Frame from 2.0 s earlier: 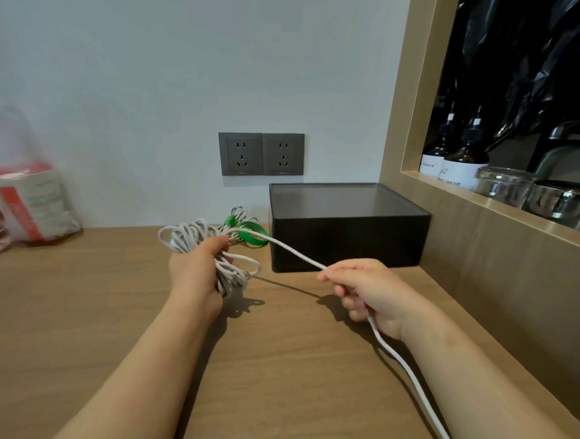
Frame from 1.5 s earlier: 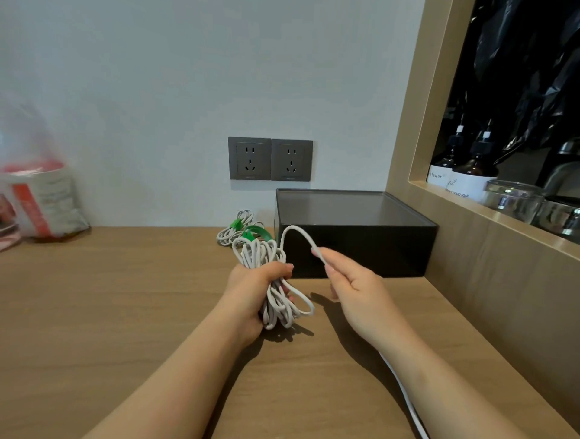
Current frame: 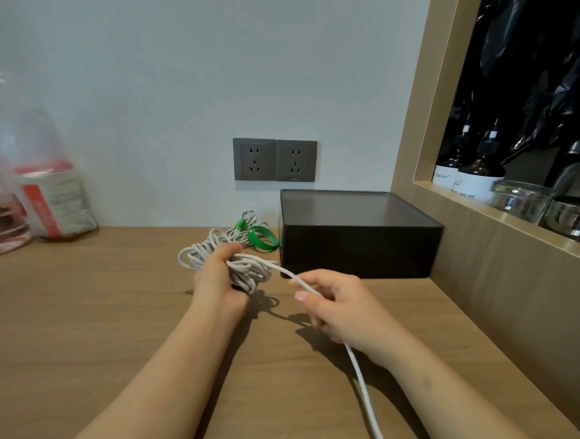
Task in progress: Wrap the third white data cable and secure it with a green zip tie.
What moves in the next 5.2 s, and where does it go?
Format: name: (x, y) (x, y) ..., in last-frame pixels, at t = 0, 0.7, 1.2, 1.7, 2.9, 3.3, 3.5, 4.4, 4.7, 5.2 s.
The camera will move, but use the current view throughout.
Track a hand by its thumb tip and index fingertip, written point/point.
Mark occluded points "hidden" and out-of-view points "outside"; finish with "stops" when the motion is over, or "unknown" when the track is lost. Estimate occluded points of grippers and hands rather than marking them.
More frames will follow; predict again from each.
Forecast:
white data cable: (228, 262) (219, 262) (283, 288) (290, 289) (309, 306) (287, 280) (239, 261) (276, 278) (279, 279) (248, 265)
left hand: (246, 243)/(243, 246) (230, 232)/(230, 237) (313, 289)/(320, 289) (313, 287)/(307, 259) (332, 314)/(331, 275) (308, 279)/(301, 258) (255, 253)/(245, 246) (298, 261)/(282, 251) (304, 252)/(270, 241) (260, 253)/(244, 247)
right hand: (295, 288)/(284, 284) (331, 280)/(327, 299) (328, 266)/(333, 277) (333, 256)/(326, 269) (329, 254)/(337, 260) (329, 259)/(324, 269) (326, 281)/(317, 290) (314, 273)/(299, 250) (304, 280)/(286, 266) (293, 291)/(291, 287)

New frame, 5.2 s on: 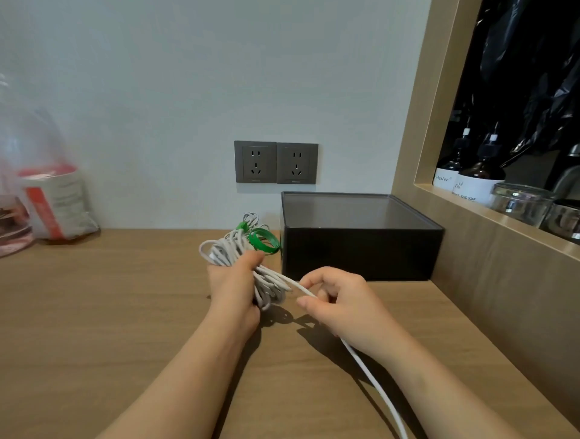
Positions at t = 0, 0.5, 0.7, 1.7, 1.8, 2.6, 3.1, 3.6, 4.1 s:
white data cable: (250, 268) (229, 262) (225, 264) (258, 270) (274, 284) (297, 297) (300, 291) (300, 298) (263, 268)
left hand: (262, 256)/(246, 249) (243, 245)/(238, 249) (236, 244)/(230, 251) (279, 277)/(289, 266) (296, 289)/(303, 273) (316, 302)/(321, 264) (320, 295)/(313, 261) (321, 302)/(317, 265) (280, 267)/(263, 238)
right hand: (295, 294)/(293, 290) (299, 295)/(290, 305) (302, 315)/(306, 326) (328, 278)/(332, 299) (333, 268)/(333, 288) (345, 252)/(335, 272) (336, 256)/(323, 263) (324, 274)/(322, 270) (355, 254)/(346, 249)

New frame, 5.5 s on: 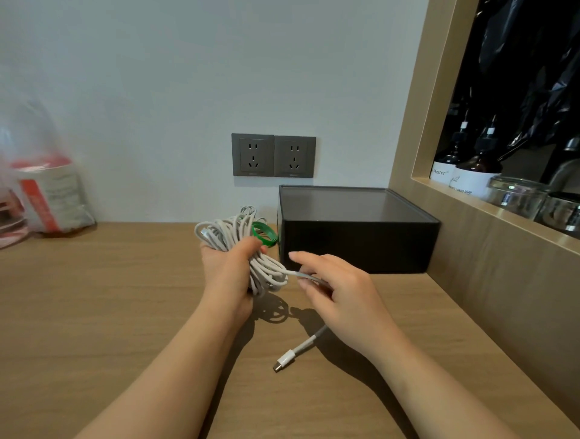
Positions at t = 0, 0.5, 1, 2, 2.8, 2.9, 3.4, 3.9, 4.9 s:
white data cable: (248, 256) (233, 248) (282, 266) (286, 265) (281, 265) (277, 265) (223, 263) (209, 252) (275, 255)
green tie strap: (265, 234) (265, 234) (265, 234) (265, 234) (265, 234) (265, 234) (265, 234) (245, 227) (329, 249)
left hand: (261, 245)/(238, 228) (244, 231)/(243, 228) (299, 260)/(291, 234) (308, 250)/(283, 230) (297, 255)/(284, 239) (295, 255)/(279, 239) (241, 255)/(231, 246) (221, 246)/(213, 233) (291, 248)/(292, 240)
right hand: (295, 278)/(281, 248) (318, 253)/(312, 253) (332, 246)/(333, 232) (304, 267)/(294, 264) (302, 262)/(303, 269) (297, 264)/(297, 271) (263, 282)/(255, 268) (253, 247)/(248, 237) (311, 269)/(312, 261)

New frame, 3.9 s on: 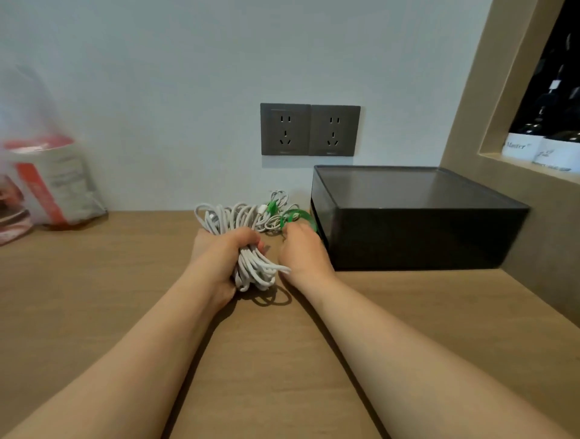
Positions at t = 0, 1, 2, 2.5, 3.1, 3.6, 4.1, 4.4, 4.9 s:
white data cable: (243, 247) (331, 253) (320, 261) (378, 279) (423, 296) (422, 299) (417, 304) (411, 316) (400, 311)
green tie strap: (298, 218) outside (557, 296) outside hidden hidden hidden hidden outside
left hand: (257, 239)/(245, 224) (351, 243)/(350, 233) (341, 260)/(327, 232) (400, 293)/(390, 238) (434, 312)/(423, 257) (437, 318)/(426, 266) (444, 322)/(421, 264) (433, 345)/(421, 245) (412, 319)/(409, 246)
right hand: (291, 239)/(283, 227) (379, 269)/(384, 261) (486, 221)/(484, 193) (432, 228)/(409, 226) (431, 253)/(422, 231) (411, 253)/(428, 254) (415, 245)/(437, 259) (410, 247)/(429, 260) (415, 247)/(427, 260)

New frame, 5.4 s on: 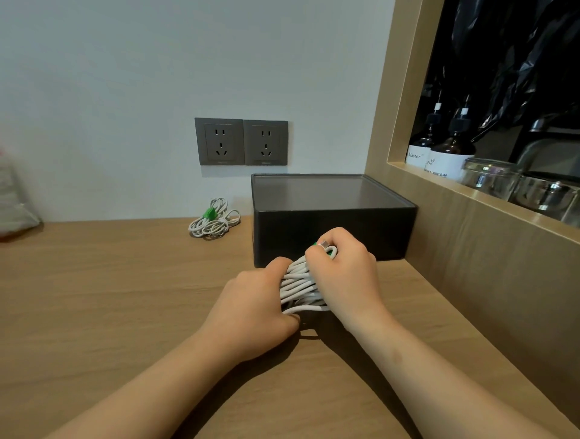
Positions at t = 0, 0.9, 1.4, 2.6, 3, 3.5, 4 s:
white data cable: (295, 290) (283, 281) (288, 287) (268, 255) (261, 244) (253, 245) (258, 278)
green tie strap: (324, 251) (288, 237) (285, 260) (282, 278) (281, 302) (276, 275) (255, 283)
left hand: (308, 304)/(308, 261) (278, 277)/(270, 229) (292, 278)/(286, 239) (265, 262)/(249, 248) (261, 258)/(235, 231) (263, 276)/(250, 243) (261, 323)/(285, 271)
right hand: (312, 241)/(315, 252) (295, 238)/(288, 243) (286, 250)/(282, 257) (268, 261)/(261, 278) (266, 265)/(250, 282) (272, 277)/(269, 297) (272, 291)/(265, 288)

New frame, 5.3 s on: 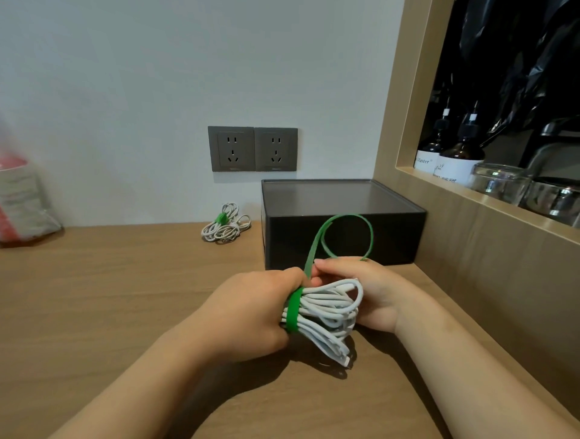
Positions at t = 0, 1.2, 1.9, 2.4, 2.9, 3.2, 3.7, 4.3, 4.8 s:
green tie strap: (311, 264) (309, 264) (313, 266) (309, 270) (307, 273) (306, 273) (307, 271) (298, 281) (302, 289)
left hand: (311, 320)/(322, 287) (299, 309)/(300, 281) (302, 313)/(305, 286) (300, 313)/(304, 286) (302, 311)/(303, 282) (301, 316)/(306, 278) (297, 315)/(302, 276) (296, 316)/(297, 281) (298, 309)/(293, 274)
right hand: (308, 265)/(306, 276) (297, 254)/(303, 254) (307, 286)/(303, 239) (295, 288)/(289, 228) (301, 266)/(290, 228) (291, 274)/(285, 245) (287, 275)/(286, 251) (294, 254)/(284, 258) (292, 262)/(283, 272)

